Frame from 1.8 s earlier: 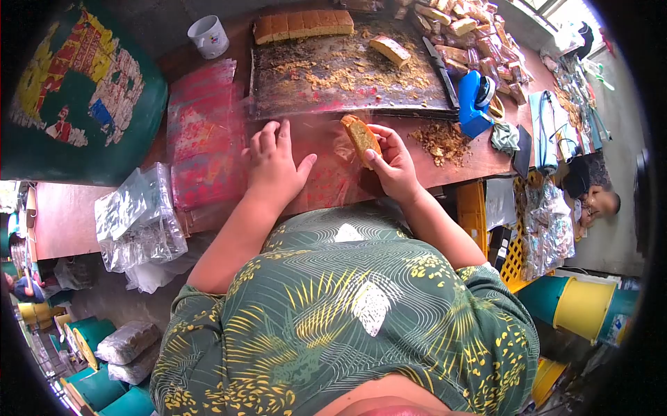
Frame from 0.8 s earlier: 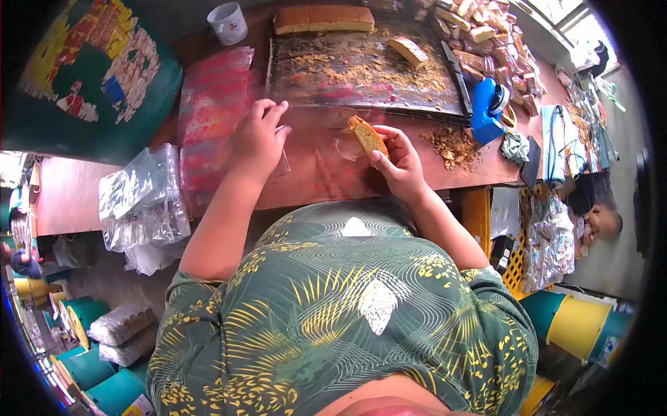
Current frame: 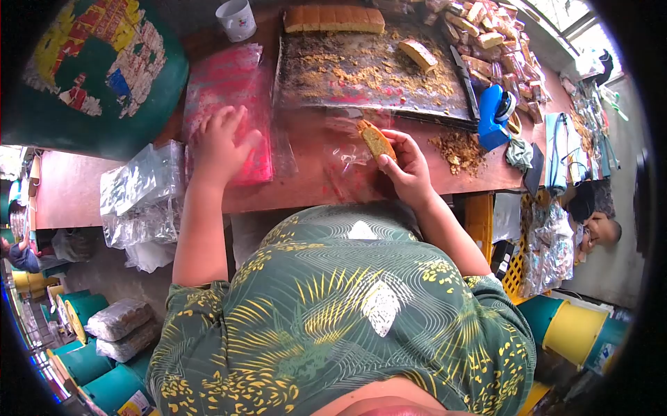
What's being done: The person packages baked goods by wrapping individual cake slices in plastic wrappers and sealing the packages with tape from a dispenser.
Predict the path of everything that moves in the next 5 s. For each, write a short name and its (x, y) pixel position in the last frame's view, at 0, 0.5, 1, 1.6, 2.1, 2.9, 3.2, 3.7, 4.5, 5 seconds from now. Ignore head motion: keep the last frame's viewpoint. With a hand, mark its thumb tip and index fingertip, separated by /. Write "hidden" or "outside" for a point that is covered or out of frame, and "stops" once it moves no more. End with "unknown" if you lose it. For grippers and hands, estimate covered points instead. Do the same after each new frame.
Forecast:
cake slice: (376, 144) (385, 139) (386, 141) (380, 141) (365, 141) (365, 147) (377, 147) (368, 149) (363, 154) (364, 157)
clear plastic wrapper with red print: (342, 164) (342, 164) (346, 162) (338, 162) (351, 162) (359, 152) (377, 146) (369, 146) (363, 154) (363, 157)
left hand: (250, 128)/(240, 111) (251, 90)/(241, 84) (354, 135)/(348, 127) (182, 82)/(157, 87) (339, 187)/(327, 136) (371, 112)/(363, 101) (374, 147)/(386, 118) (344, 140)/(352, 109) (326, 154)/(320, 152) (330, 163)/(327, 159)
right hand: (377, 158)/(380, 133) (387, 151)/(401, 117) (389, 153)/(400, 118) (381, 153)/(391, 119) (372, 154)/(374, 118) (382, 197)/(380, 190) (385, 145)/(390, 137) (397, 141)/(398, 140) (396, 158)/(402, 151) (399, 165)/(392, 157)

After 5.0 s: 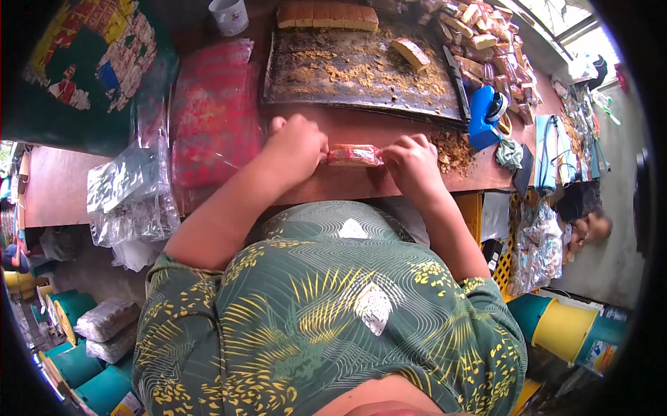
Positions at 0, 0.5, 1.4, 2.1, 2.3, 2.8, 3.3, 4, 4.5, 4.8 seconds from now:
cake slice: (353, 155) (383, 125) (370, 160) (370, 160) (371, 159) (370, 160) (367, 161) (366, 158) (367, 162) (371, 162)
clear plastic wrapper with red print: (353, 155) (383, 128) (372, 160) (371, 159) (372, 159) (372, 160) (367, 161) (366, 158) (368, 162) (371, 162)
left hand: (319, 160)/(316, 156) (363, 131)/(369, 119) (362, 185)/(370, 139) (363, 184)/(370, 139) (365, 185)/(371, 140) (365, 184)/(371, 139) (365, 187)/(367, 146) (372, 163)/(374, 127) (368, 185)/(369, 142) (368, 188)/(372, 142)
right hand: (389, 163)/(382, 155) (384, 160)/(410, 123) (501, 132)/(504, 127) (501, 149)/(503, 149) (485, 154)/(486, 155) (489, 143)/(488, 144) (477, 159)/(483, 165) (361, 171)/(375, 141) (364, 172)/(376, 139) (498, 120)/(504, 113)

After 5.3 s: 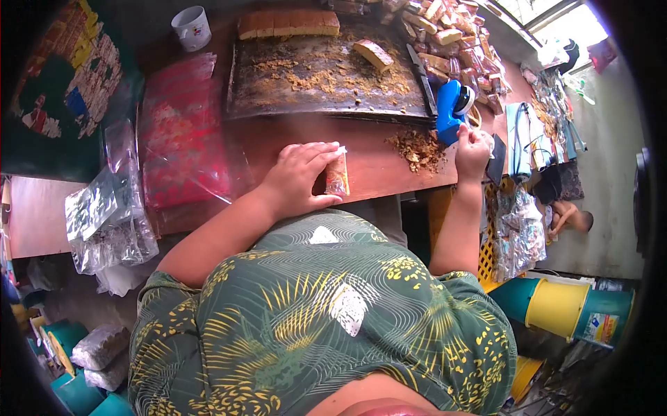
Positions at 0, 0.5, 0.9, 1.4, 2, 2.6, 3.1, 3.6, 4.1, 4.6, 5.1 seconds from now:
cake slice: (337, 173) (336, 172) (337, 171) (333, 164) (372, 112) (414, 57) stops
cake slice: (372, 55) (372, 55) (372, 55) (372, 55) (372, 55) (372, 55) (372, 55) (369, 50) (313, 147) (329, 160) (329, 160)
clear plastic wrapper with red print: (337, 173) (336, 172) (337, 171) (333, 164) (372, 112) (414, 57) stops
clear plastic wrapper with red print: hidden hidden hidden hidden (202, 145) (320, 127) (322, 151) (319, 159) (317, 167) (326, 163) (346, 151)
left hand: (335, 200)/(336, 153) (335, 197)/(332, 161) (337, 165)/(335, 151) (310, 156)/(310, 139) (201, 156)/(204, 155) (270, 134)/(263, 127) (289, 140)/(272, 106) (289, 134)/(275, 96) (292, 134)/(274, 94) (293, 129)/(277, 91) (333, 138)/(339, 124)
right hand: (460, 124)/(462, 134) (344, 193)/(342, 185) (335, 177)/(347, 152) (326, 180)/(339, 141) (398, 105)/(398, 72) (386, 120)/(366, 97) (354, 144)/(359, 125) (370, 55)/(382, 38) (335, 157)/(321, 130) (349, 173)/(348, 137) (358, 173)/(357, 168)

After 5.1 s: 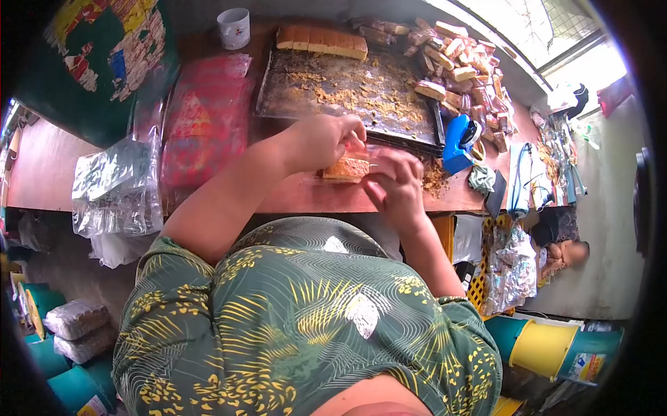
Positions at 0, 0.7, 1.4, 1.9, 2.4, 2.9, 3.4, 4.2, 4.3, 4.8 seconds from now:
cake slice: (347, 168) (347, 168) (346, 170) (342, 169) (345, 161) (346, 173) (349, 183) (342, 177) (341, 178) (346, 186)
clear plastic wrapper with red print: (360, 161) (348, 167) (348, 172) (345, 172) (348, 163) (342, 177) (343, 186) (339, 181) (339, 182) (344, 190)
left hand: (350, 147)/(358, 137) (330, 160)/(337, 130) (313, 165)/(311, 160) (312, 179)/(315, 176) (336, 170)/(331, 150) (336, 187)/(350, 157) (343, 206)/(352, 166) (339, 202)/(342, 166) (340, 200)/(346, 163) (336, 147)/(347, 128)
right hand: (368, 182)/(368, 177) (370, 171)/(377, 169) (372, 181)/(377, 176) (371, 197)/(363, 183) (350, 203)/(364, 174) (348, 206)/(343, 195) (471, 150)/(466, 154) (340, 220)/(341, 208) (338, 197)/(341, 190) (344, 205)/(337, 161)

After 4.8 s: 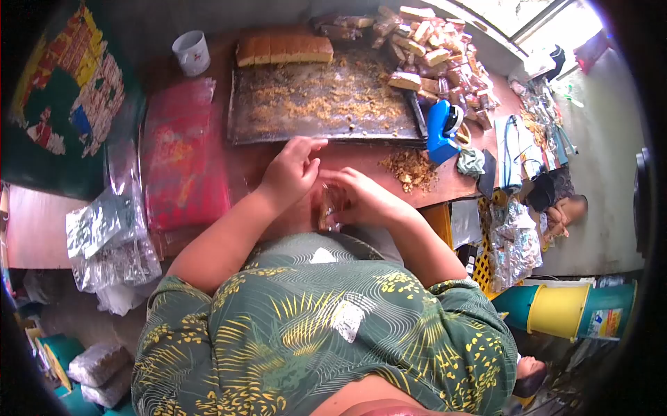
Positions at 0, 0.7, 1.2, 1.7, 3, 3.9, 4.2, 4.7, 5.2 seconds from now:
cake slice: (331, 206) (400, 78) hidden hidden hidden hidden hidden hidden hidden
white mug: (191, 53) (191, 53) (191, 53) (191, 52) (491, 278) (475, 293) (479, 290) (495, 276) hidden
clear plastic wrapper with red print: (331, 206) (400, 78) hidden hidden hidden hidden hidden hidden hidden
left hand: (315, 162)/(324, 141) (303, 151)/(305, 138) (308, 160)/(311, 142) (306, 167)/(309, 138) (309, 163)/(313, 149) (309, 166)/(313, 158) (309, 166)/(314, 158) (311, 169)/(315, 159) (309, 174)/(314, 161)
right hand: (333, 220)/(319, 177) (401, 82)/(403, 74) (291, 33)/(311, 25) (198, 62)/(199, 47) (488, 279)/(492, 283) (489, 286)/(499, 291) (511, 244)/(523, 247) (344, 145)/(362, 146) (272, 38)/(293, 25)

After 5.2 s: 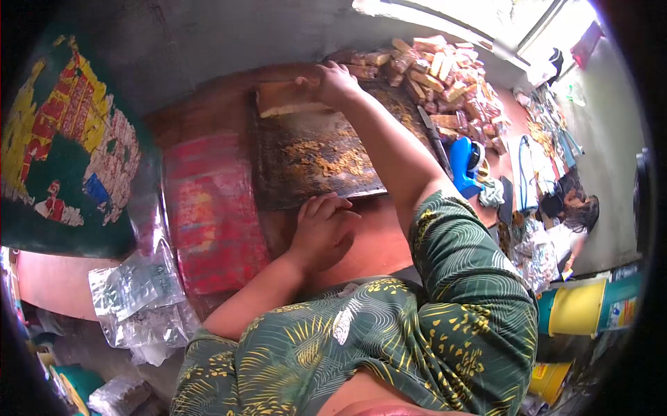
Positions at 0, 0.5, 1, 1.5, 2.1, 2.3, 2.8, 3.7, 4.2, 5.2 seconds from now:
clear plastic wrapper with red print: hidden hidden hidden hidden hidden hidden (170, 223) (321, 259) (321, 253) (346, 270)
row of cake slices: (325, 98) (331, 100) (344, 112) stops
row of cake slices: (276, 99) (276, 99) (276, 99) (275, 107) (297, 169) (301, 168) (295, 167) (319, 161) stops
cake slice: hidden hidden hidden hidden (309, 143) (313, 142) (315, 144) (410, 241) (366, 234) (360, 214)
left hand: (349, 233)/(353, 220) (350, 234)/(353, 220) (355, 237)/(357, 220) (355, 237)/(353, 223) (355, 243)/(353, 239) (264, 247)/(255, 239) (213, 237)/(219, 222) (325, 279)/(317, 247) (324, 257)/(313, 222) (357, 248)/(359, 240)
right hand: (295, 85)/(312, 68) (295, 95)/(313, 68) (293, 103)/(302, 71) (258, 119)/(265, 77) (303, 199)/(294, 155) (306, 181)/(306, 159) (302, 196)/(304, 163) (432, 248)/(399, 212) (382, 235)/(360, 214) (371, 210)/(357, 197)

